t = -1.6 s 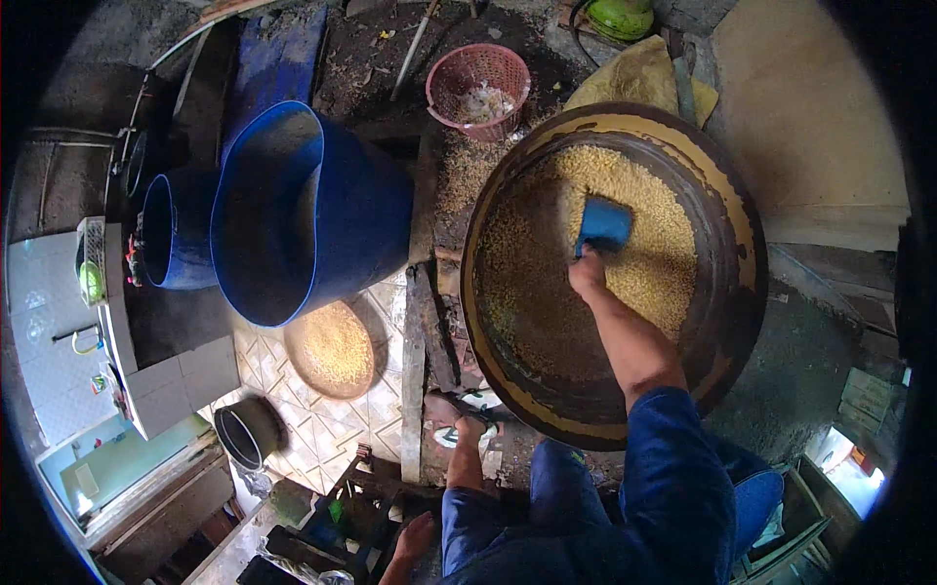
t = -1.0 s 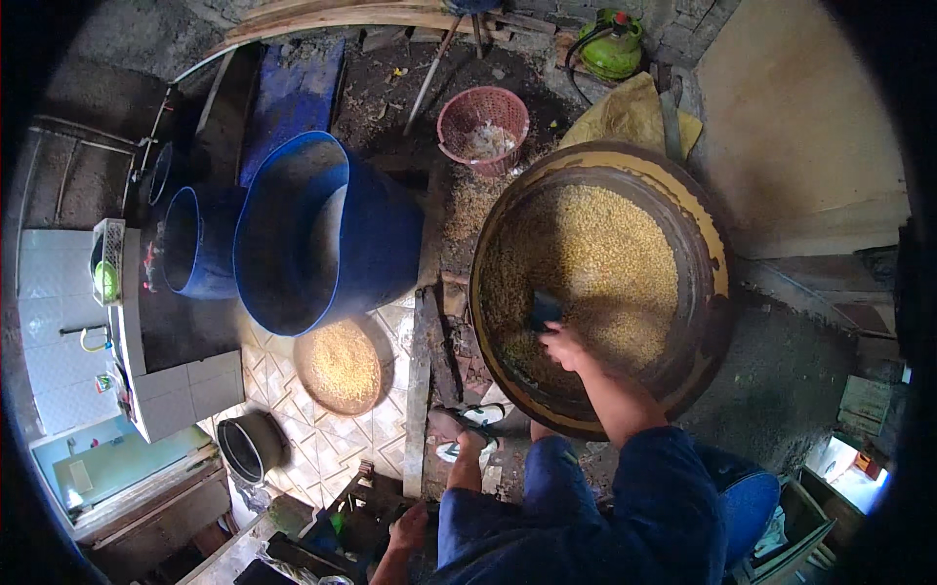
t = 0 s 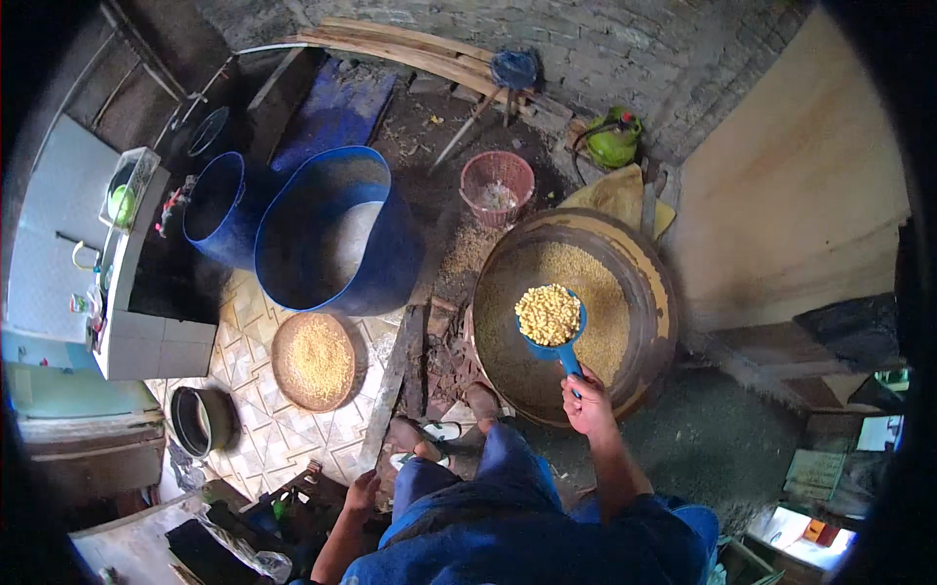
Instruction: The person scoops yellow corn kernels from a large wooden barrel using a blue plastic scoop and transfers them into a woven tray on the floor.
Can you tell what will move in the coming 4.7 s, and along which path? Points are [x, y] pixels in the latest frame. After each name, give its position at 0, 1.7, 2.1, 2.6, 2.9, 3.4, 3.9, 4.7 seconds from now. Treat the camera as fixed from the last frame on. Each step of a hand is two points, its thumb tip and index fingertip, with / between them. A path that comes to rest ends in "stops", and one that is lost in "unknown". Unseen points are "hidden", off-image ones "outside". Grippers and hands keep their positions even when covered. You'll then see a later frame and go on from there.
blue plastic scoop: [552, 325] [204, 315] [244, 302] [581, 347] [600, 370] [585, 293] [530, 302] [526, 329]
left hand: [378, 480]/[376, 474] [398, 531]/[402, 527] [385, 532]/[390, 527] [359, 504]/[363, 500] [372, 493]/[368, 492] [384, 517]/[379, 511] [385, 509]/[383, 506] [380, 488]/[378, 480]
right hand: [571, 380]/[571, 372] [251, 337]/[240, 324] [283, 361]/[277, 334] [567, 358]/[562, 362] [570, 361]/[573, 358] [562, 297]/[565, 296] [517, 326]/[520, 315] [546, 371]/[546, 369]

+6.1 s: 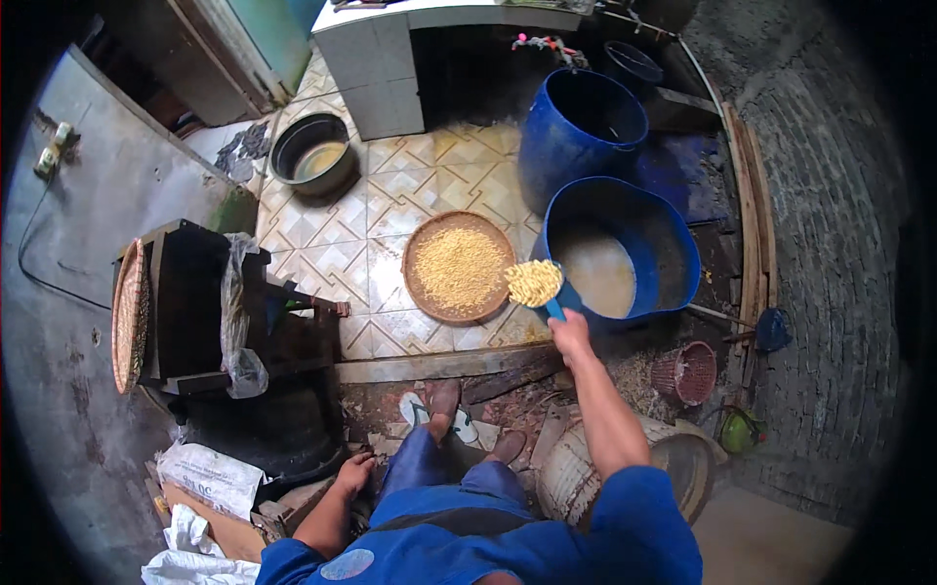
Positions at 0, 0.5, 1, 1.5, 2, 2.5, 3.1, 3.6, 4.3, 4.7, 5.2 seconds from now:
blue plastic scoop: [539, 290] [543, 207] [583, 202] [702, 429] [590, 508] [562, 463] [618, 440] [643, 479] [667, 427] [548, 306] [540, 234]
left hand: [372, 460]/[371, 455] [367, 457]/[365, 452] [369, 454]/[370, 450] [386, 435]/[385, 430] [412, 441]/[413, 426] [418, 448]/[408, 434] [411, 434]/[404, 424] [421, 428]/[419, 415] [403, 447]/[399, 444] [377, 466]/[376, 461] [369, 468]/[368, 465]
right hand: [553, 321]/[555, 318] [545, 258]/[547, 251] [553, 271]/[567, 249] [662, 453]/[669, 450] [563, 501]/[565, 501] [556, 444]/[553, 445] [598, 460]/[597, 462] [622, 507]/[621, 504] [655, 480]/[656, 468] [559, 341]/[557, 342] [534, 271]/[537, 269]

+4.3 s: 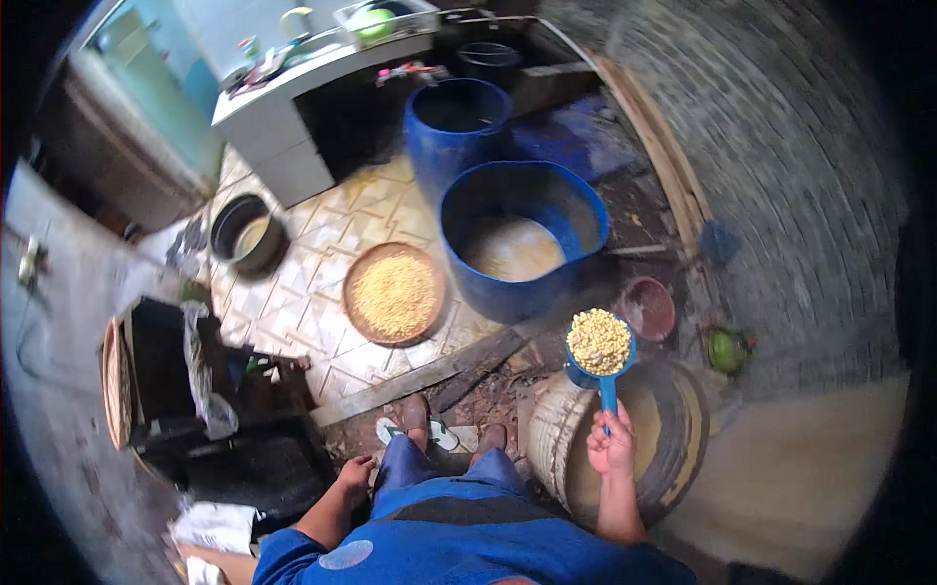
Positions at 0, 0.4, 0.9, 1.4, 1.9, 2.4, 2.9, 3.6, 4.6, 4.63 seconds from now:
blue plastic scoop: [600, 352] [443, 285] [421, 227] [406, 181] [583, 296] [614, 461] [600, 474] [551, 423] [637, 423] [640, 423]
left hand: [374, 460]/[374, 460] [359, 485]/[360, 483] [353, 490]/[355, 489] [350, 479]/[352, 477] [345, 457]/[347, 455] [372, 413]/[372, 411] [374, 445]/[371, 440] [375, 452]/[366, 444] [391, 431]/[388, 428] [390, 432]/[387, 428]
right hand: [611, 410]/[609, 398] [464, 312]/[463, 313] [425, 260]/[431, 259] [426, 243]/[429, 227] [566, 357]/[573, 348] [586, 474]/[589, 475] [574, 479]/[577, 480] [542, 429]/[541, 429] [622, 461]/[622, 456] [624, 462]/[625, 456]

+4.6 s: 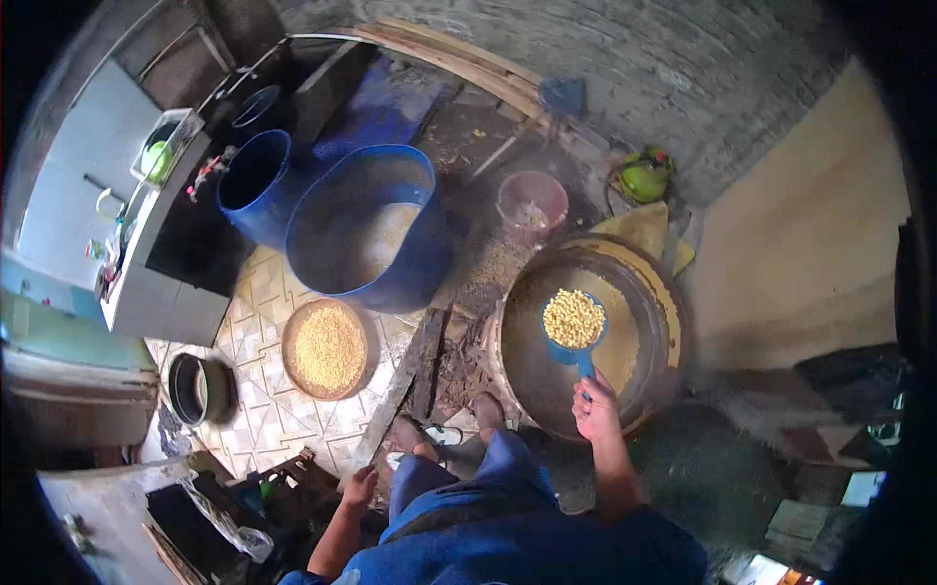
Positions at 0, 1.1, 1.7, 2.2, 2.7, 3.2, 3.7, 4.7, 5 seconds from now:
blue plastic scoop: [575, 329] [309, 332] [247, 280] [284, 259] [589, 341] [604, 374] [558, 328] [557, 335] [576, 329]
left hand: [374, 472]/[374, 468] [391, 531]/[394, 528] [381, 524]/[384, 521] [372, 515]/[377, 511] [358, 484]/[362, 481] [368, 481]/[366, 478] [376, 494]/[372, 492] [372, 480]/[368, 468] [377, 468]/[374, 462]
right hand: [584, 378]/[584, 371] [332, 335]/[335, 332] [285, 309]/[282, 298] [320, 323]/[313, 294] [563, 360]/[566, 359] [566, 370]/[570, 371] [532, 343]/[536, 335] [570, 381]/[572, 382] [588, 383]/[586, 370]

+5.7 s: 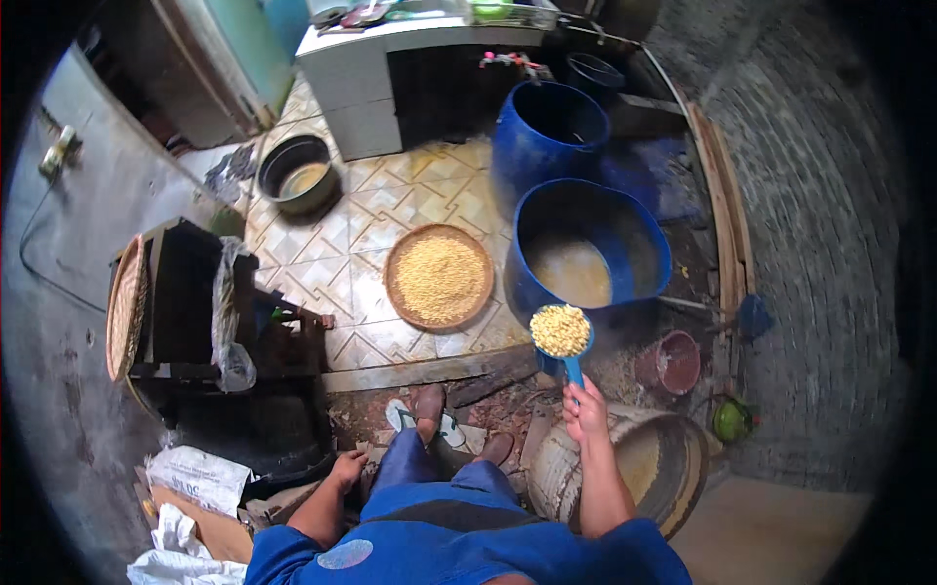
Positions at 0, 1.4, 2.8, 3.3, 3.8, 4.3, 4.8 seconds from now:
blue plastic scoop: [562, 339] [528, 210] [535, 470] [569, 433] [616, 442] [656, 457] [593, 368]
left hand: [366, 455]/[367, 454] [356, 449]/[358, 447] [401, 425]/[395, 418] [388, 431]/[380, 421] [414, 426]/[410, 416] [422, 429]/[414, 420] [381, 455]/[380, 449]
right hand: [574, 383]/[575, 379] [513, 273]/[523, 251] [522, 452]/[517, 454] [562, 432]/[559, 432] [597, 472]/[597, 471] [635, 500]/[639, 489] [602, 420]/[601, 409]

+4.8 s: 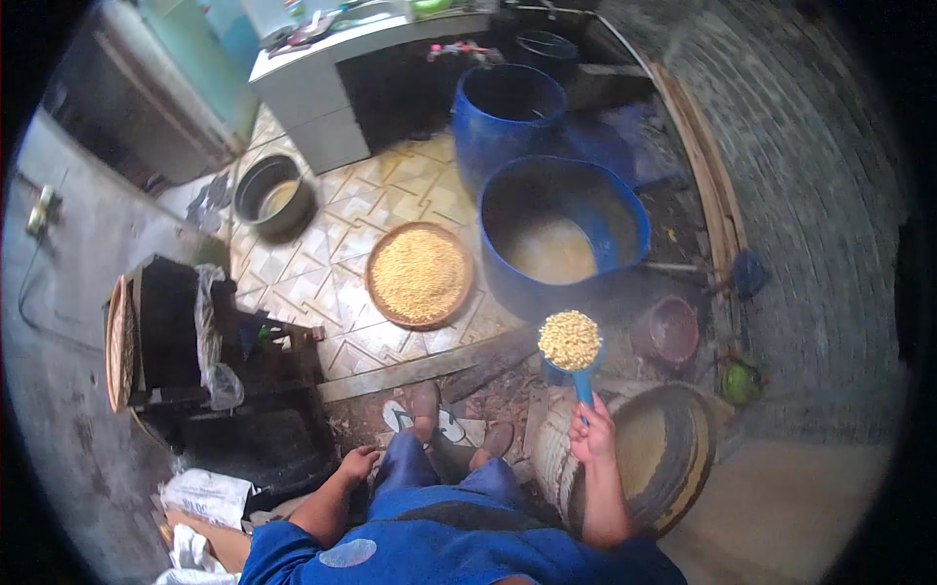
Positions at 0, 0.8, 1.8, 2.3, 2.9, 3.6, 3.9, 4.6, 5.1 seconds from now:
blue plastic scoop: [571, 350] [464, 218] [593, 291] [585, 482] [608, 448] [592, 397] [611, 424] [663, 434] [540, 326]
left hand: [378, 456]/[377, 451] [353, 462]/[354, 461] [358, 442]/[359, 440] [389, 410]/[386, 405] [366, 435]/[372, 423] [380, 431]/[382, 425] [395, 424]/[394, 415] [407, 433]/[408, 424] [372, 457]/[371, 453]
right hand: [586, 403]/[585, 392] [465, 253]/[468, 247] [568, 352]/[580, 341] [579, 470]/[577, 470] [590, 438]/[593, 439] [578, 425]/[579, 423] [597, 456]/[597, 456] [644, 484]/[647, 474] [564, 377]/[562, 369]

